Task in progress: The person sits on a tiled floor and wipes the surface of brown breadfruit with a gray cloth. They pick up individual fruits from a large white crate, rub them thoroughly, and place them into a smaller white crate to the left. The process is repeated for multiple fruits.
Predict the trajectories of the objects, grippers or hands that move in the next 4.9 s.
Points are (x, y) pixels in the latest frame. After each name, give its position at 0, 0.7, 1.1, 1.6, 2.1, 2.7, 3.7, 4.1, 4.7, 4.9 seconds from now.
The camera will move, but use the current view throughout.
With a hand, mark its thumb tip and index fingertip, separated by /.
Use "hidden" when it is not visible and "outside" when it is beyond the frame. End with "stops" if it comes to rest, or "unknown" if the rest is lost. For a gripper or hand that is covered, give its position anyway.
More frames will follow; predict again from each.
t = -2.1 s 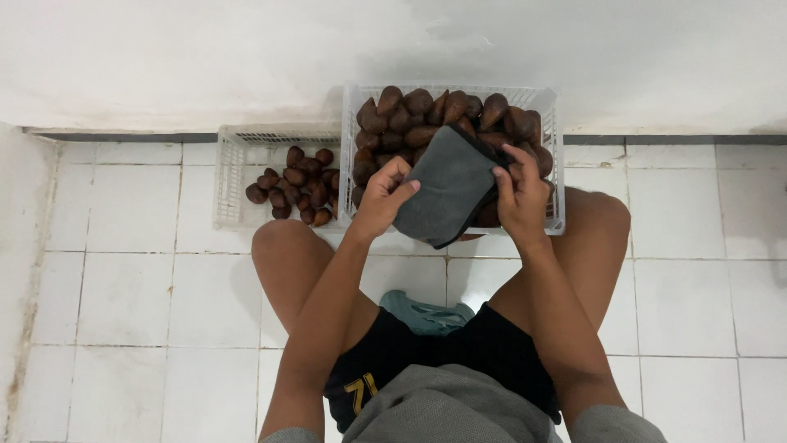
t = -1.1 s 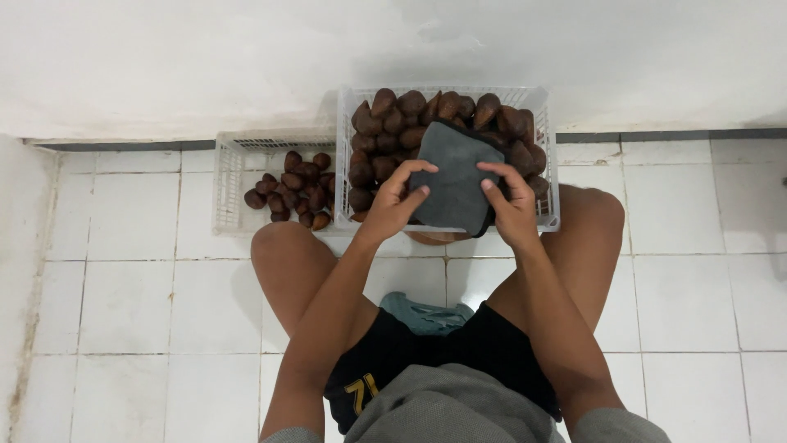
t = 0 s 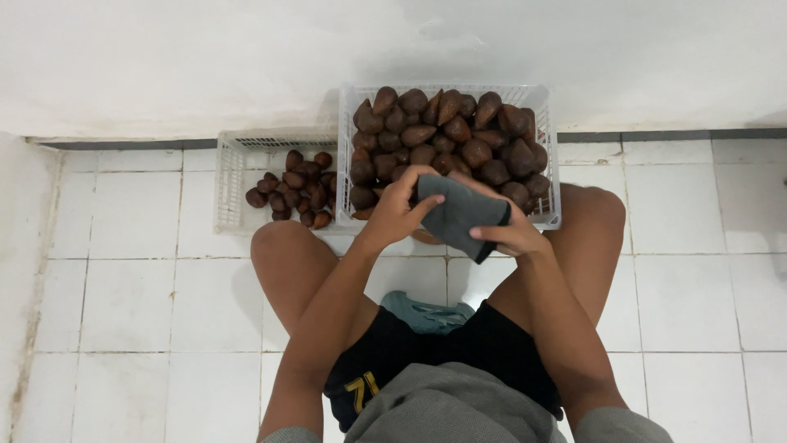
gray cloth: (461, 215) (533, 164) (531, 166) (517, 166) (439, 183) (463, 173) (436, 178) (474, 173) (455, 189) (475, 178)
brown teardrop-shaped fruit: (363, 170) (363, 170) (361, 173) (395, 165) (418, 188) (425, 174) (417, 189) (425, 174) (435, 189) (427, 181)
left hand: (440, 197)/(439, 178) (364, 168)/(359, 157) (361, 174)/(361, 163) (398, 172)/(385, 153) (435, 196)/(429, 179) (433, 185)/(417, 163) (432, 188)/(424, 176) (432, 184)/(418, 163) (441, 200)/(442, 181) (436, 193)/(425, 165)
right hand: (467, 235)/(459, 178) (551, 178)/(548, 147) (548, 180)/(546, 155) (532, 181)/(533, 149) (438, 210)/(438, 168) (460, 196)/(471, 148) (438, 203)/(434, 158) (484, 176)/(492, 156) (460, 191)/(458, 169) (484, 179)/(481, 160)

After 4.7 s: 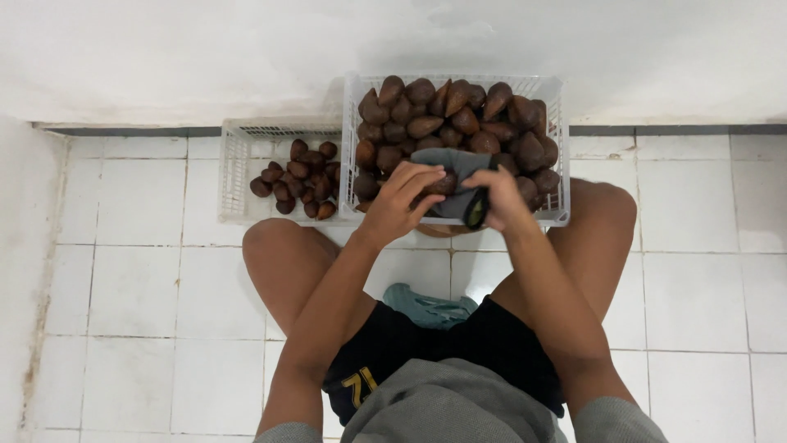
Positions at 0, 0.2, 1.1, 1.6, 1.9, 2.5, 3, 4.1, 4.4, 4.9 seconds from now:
gray cloth: (460, 182) (481, 171) (490, 158) (474, 178) (460, 173) (477, 169) (470, 162) (444, 176) (470, 168) (430, 180)
brown teardrop-shaped fruit: (439, 182) (430, 174) (426, 167) (432, 172) (423, 164) (414, 168) (419, 163) (419, 172) (415, 163) (411, 178)
left hand: (444, 193)/(446, 174) (439, 187)/(429, 158) (427, 172)/(419, 151) (435, 179)/(429, 150) (426, 170)/(421, 145) (416, 164)/(415, 142) (411, 164)/(414, 145) (423, 175)/(421, 152) (405, 168)/(411, 145) (427, 176)/(426, 159)
right hand: (465, 184)/(463, 161) (489, 172)/(486, 153) (481, 182)/(501, 129) (478, 181)/(487, 162) (460, 199)/(467, 152) (471, 192)/(492, 138) (477, 164)/(491, 152) (440, 197)/(451, 148) (474, 166)/(493, 155) (428, 202)/(437, 159)

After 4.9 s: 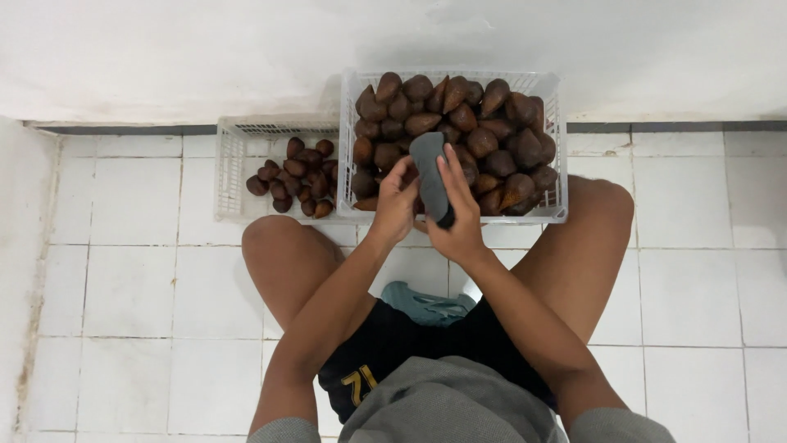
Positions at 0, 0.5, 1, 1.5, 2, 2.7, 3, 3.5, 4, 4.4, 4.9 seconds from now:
gray cloth: (432, 177) (481, 167) (472, 169) (460, 178) (442, 176) (447, 179) (473, 175) (464, 175) (428, 182) (477, 176) (436, 173)
brown teardrop-shaped fruit: (412, 175) (419, 165) (424, 169) (429, 177) (421, 184) (422, 188) (424, 168) (436, 175) (407, 186) (386, 153) (414, 182)
left hand: (427, 173)/(427, 155) (416, 164)/(410, 150) (420, 168)/(419, 162) (437, 185)/(423, 170) (432, 183)/(425, 169) (434, 188)/(432, 176) (425, 176)/(413, 159) (431, 181)/(421, 159) (413, 175)/(412, 153) (381, 155)/(379, 137) (427, 193)/(420, 170)
right hand: (429, 199)/(439, 156) (466, 188)/(496, 142) (484, 162)/(492, 153) (459, 171)/(470, 157) (438, 195)/(444, 150) (439, 192)/(443, 151) (482, 166)/(486, 155) (464, 166)/(470, 155) (420, 212)/(429, 169) (493, 181)/(501, 163) (428, 189)/(438, 150)

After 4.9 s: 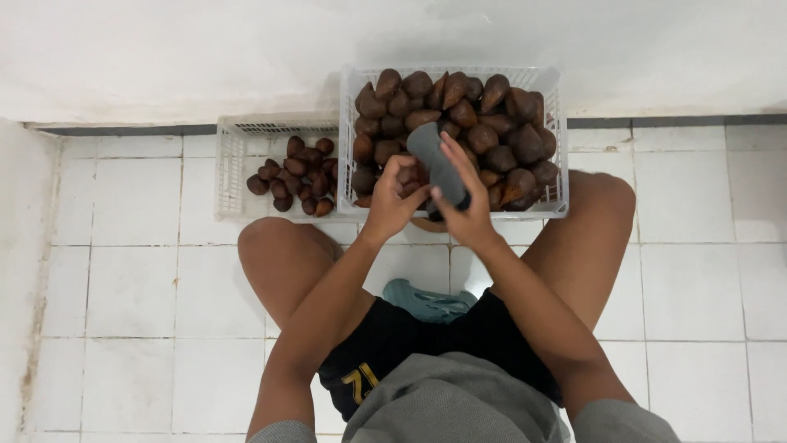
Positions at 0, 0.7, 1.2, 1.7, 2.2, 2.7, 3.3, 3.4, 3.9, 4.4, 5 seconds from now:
gray cloth: (438, 166) (452, 172) (441, 172) (472, 178) (466, 177) (485, 158) (469, 161) (474, 159) (468, 166) (459, 159) (443, 168)
brown teardrop-shaped fruit: (416, 176) (427, 184) (416, 178) (437, 171) (438, 177) (415, 161) (425, 166) (423, 165) (430, 171) (420, 166) (413, 162)
left hand: (429, 187)/(421, 163) (437, 190)/(436, 172) (430, 178)/(427, 169) (441, 184)/(433, 160) (443, 181)/(440, 152) (403, 159)/(404, 132) (419, 170)/(421, 142) (423, 167)/(422, 139) (437, 186)/(420, 151) (421, 171)/(413, 141) (419, 171)/(408, 144)
right hand: (430, 182)/(440, 142) (443, 181)/(447, 146) (431, 202)/(442, 159) (479, 146)/(460, 155) (468, 161)/(468, 150) (497, 162)/(503, 137) (478, 157)/(482, 140) (481, 163)/(492, 132) (472, 165)/(479, 144) (459, 175)/(467, 140) (449, 189)/(447, 159)

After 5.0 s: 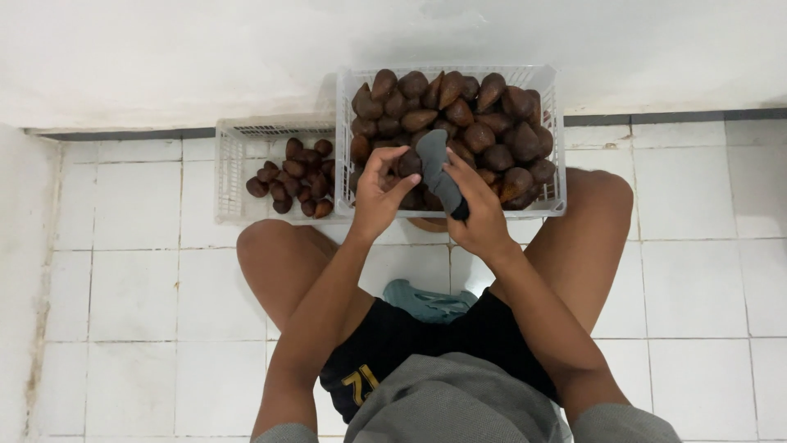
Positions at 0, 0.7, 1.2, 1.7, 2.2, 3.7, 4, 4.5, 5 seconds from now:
gray cloth: (439, 171) (456, 176) (493, 147) (459, 139) (416, 191) (445, 161) (442, 167) (463, 155) (441, 161)
brown teardrop-shaped fruit: (409, 165) (429, 186) (410, 151) (418, 159) (392, 168) (422, 172) (415, 160) (413, 164) (420, 174)
left hand: (416, 174)/(404, 148) (434, 196)/(440, 170) (403, 164)/(389, 150) (413, 172)/(405, 163) (400, 166)/(393, 150) (426, 186)/(418, 158) (424, 173)/(417, 148) (407, 168)/(416, 152) (424, 178)/(425, 157)
right hand: (445, 191)/(442, 161) (461, 189)/(454, 158) (494, 165)/(506, 129) (474, 162)/(469, 121) (424, 211)/(425, 184) (458, 177)/(450, 136) (451, 190)/(449, 150) (472, 167)/(479, 128) (448, 176)/(445, 138)

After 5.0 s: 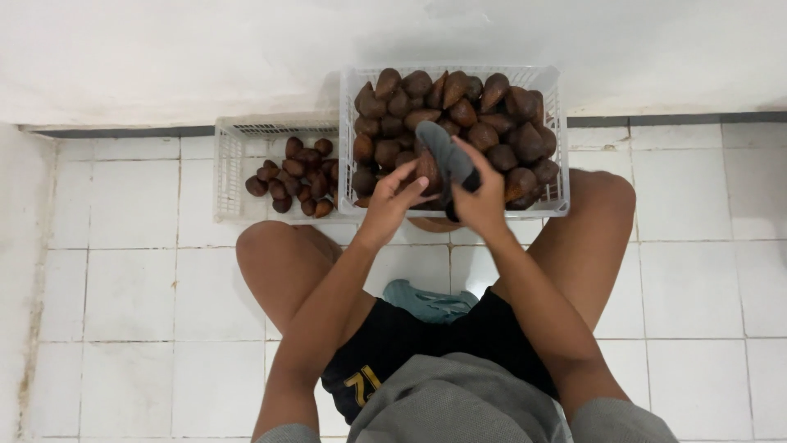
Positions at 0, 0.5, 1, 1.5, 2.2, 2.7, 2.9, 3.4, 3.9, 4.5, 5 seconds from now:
gray cloth: (448, 161) (426, 171) (454, 166) (457, 154) (408, 137) (364, 170) (311, 223) (264, 243) (299, 223) (301, 196) (322, 176)
brown teardrop-shaped fruit: (427, 174) (409, 176) (406, 152) (402, 155) (358, 166) (272, 178) (233, 193) (217, 183) (288, 185) (315, 173) hidden
left hand: (430, 178)/(432, 156) (412, 163)/(416, 149) (404, 156)/(401, 141) (391, 156)/(401, 142) (344, 167)/(351, 142) (260, 177)/(258, 157) (217, 184)/(218, 168) (186, 175)/(191, 163) (180, 163)/(169, 154) (171, 154)/(172, 144) (178, 146)/(179, 136)
right hand: (455, 176)/(453, 138) (434, 193)/(431, 156) (464, 193)/(463, 148) (462, 171)/(470, 129) (421, 145)/(434, 90) (379, 170)/(359, 137) (309, 175)/(286, 169) (232, 193)/(239, 188) (283, 188)/(303, 192) (292, 164)/(312, 177) (313, 146)/(329, 155)

